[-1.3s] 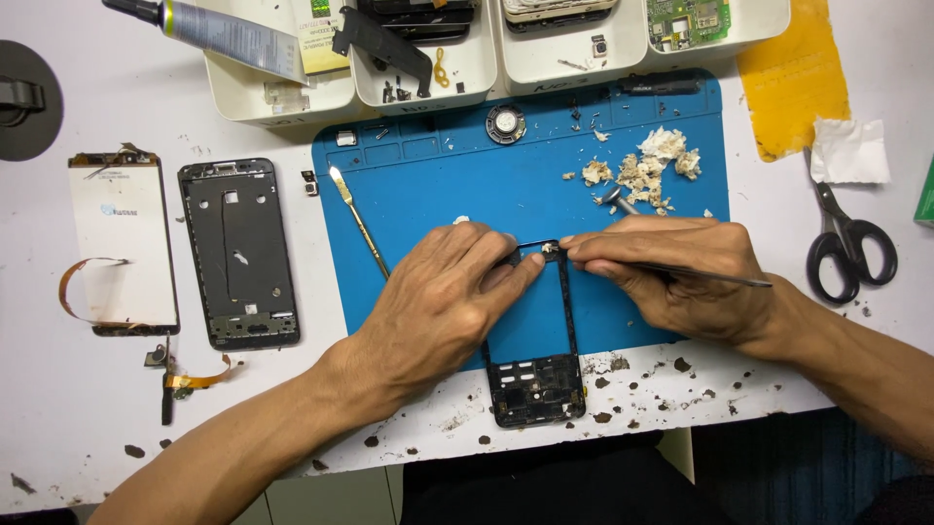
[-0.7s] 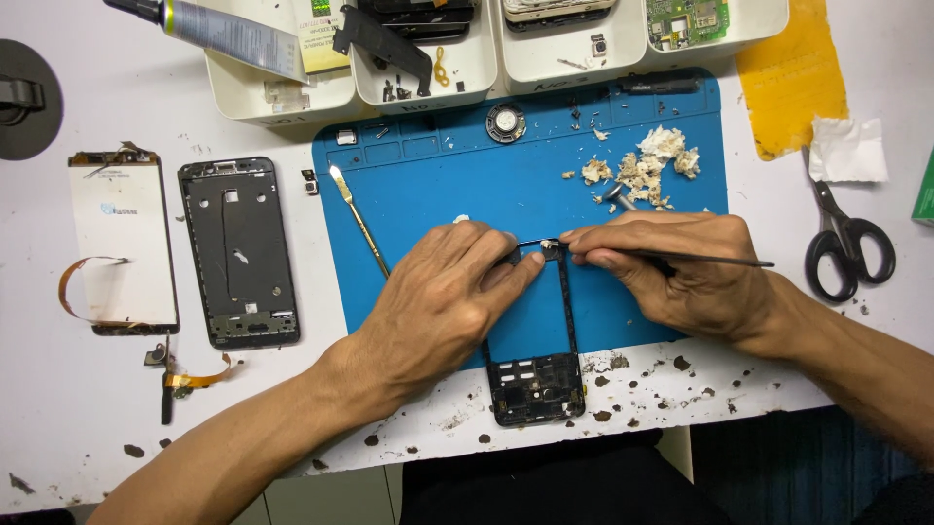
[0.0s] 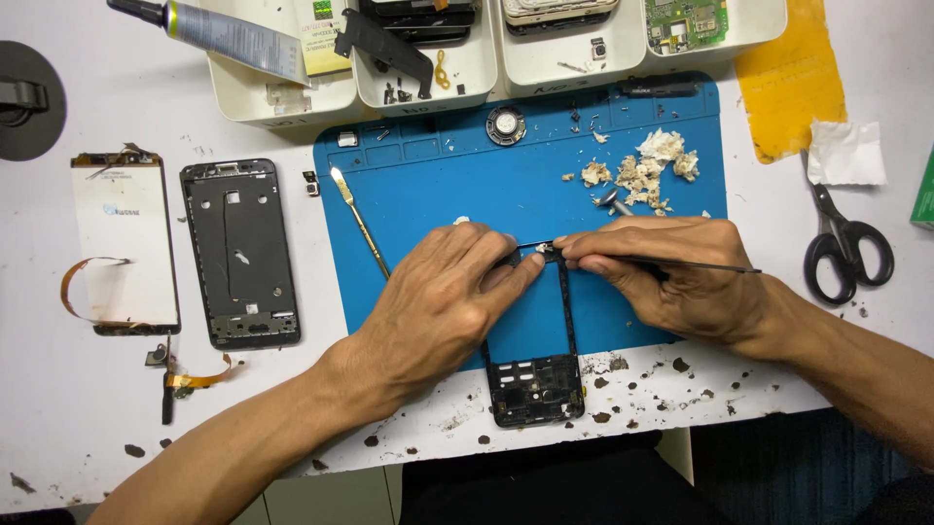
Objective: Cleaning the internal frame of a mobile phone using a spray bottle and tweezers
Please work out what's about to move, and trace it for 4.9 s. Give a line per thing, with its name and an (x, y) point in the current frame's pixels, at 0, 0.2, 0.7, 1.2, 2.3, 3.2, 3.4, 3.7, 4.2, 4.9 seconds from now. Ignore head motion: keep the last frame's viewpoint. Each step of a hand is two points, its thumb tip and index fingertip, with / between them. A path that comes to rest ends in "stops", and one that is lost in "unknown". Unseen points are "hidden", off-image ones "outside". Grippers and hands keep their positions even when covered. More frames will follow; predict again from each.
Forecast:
black metal tweezers: (657, 261) (674, 252) (669, 248) (659, 259) (661, 266) (662, 252) (677, 249) (665, 255) (674, 253) (673, 257)
right hand: (583, 267)/(574, 249) (592, 262)/(582, 242) (603, 245)/(582, 244) (596, 246)/(575, 250) (592, 255)/(572, 261) (597, 245)/(576, 243) stops

